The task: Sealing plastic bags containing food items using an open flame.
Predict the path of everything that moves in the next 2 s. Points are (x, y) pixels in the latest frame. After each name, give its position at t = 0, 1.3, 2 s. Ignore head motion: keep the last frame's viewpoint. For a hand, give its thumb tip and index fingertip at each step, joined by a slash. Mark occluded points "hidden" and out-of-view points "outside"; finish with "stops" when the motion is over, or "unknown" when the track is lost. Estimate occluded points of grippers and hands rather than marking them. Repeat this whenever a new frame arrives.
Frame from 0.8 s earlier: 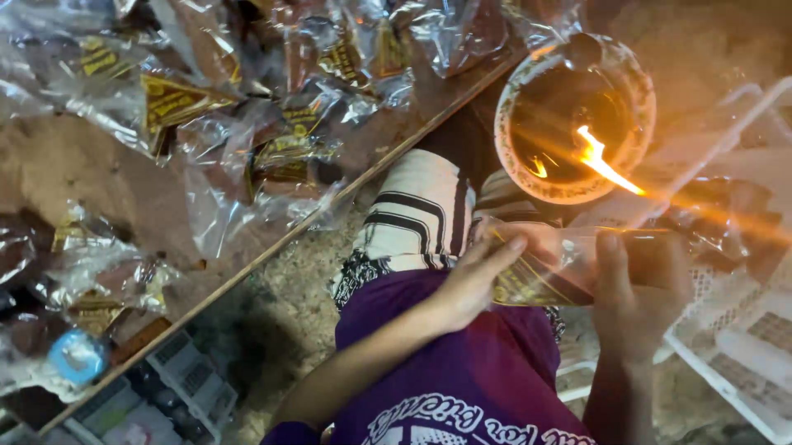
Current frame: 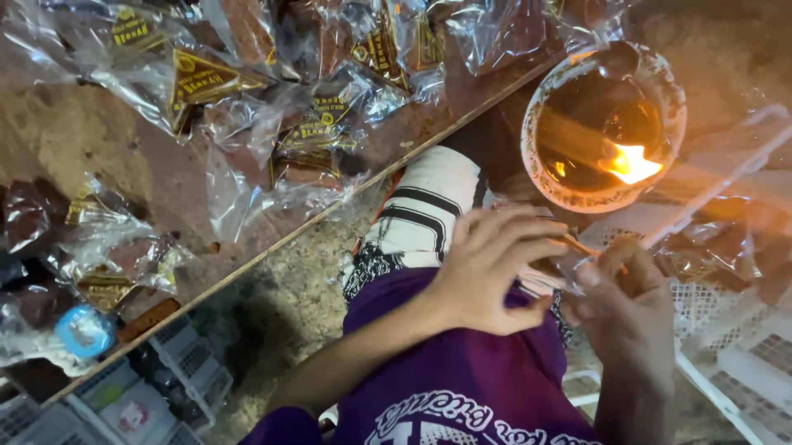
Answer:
clear plastic bag of brown food with gold label: (554, 262) (549, 239) hidden
left hand: (539, 286)/(552, 243) (536, 262)/(575, 220) (470, 128)/(452, 71)
right hand: (587, 268)/(609, 287) (563, 267)/(579, 265) (711, 314)/(689, 296)

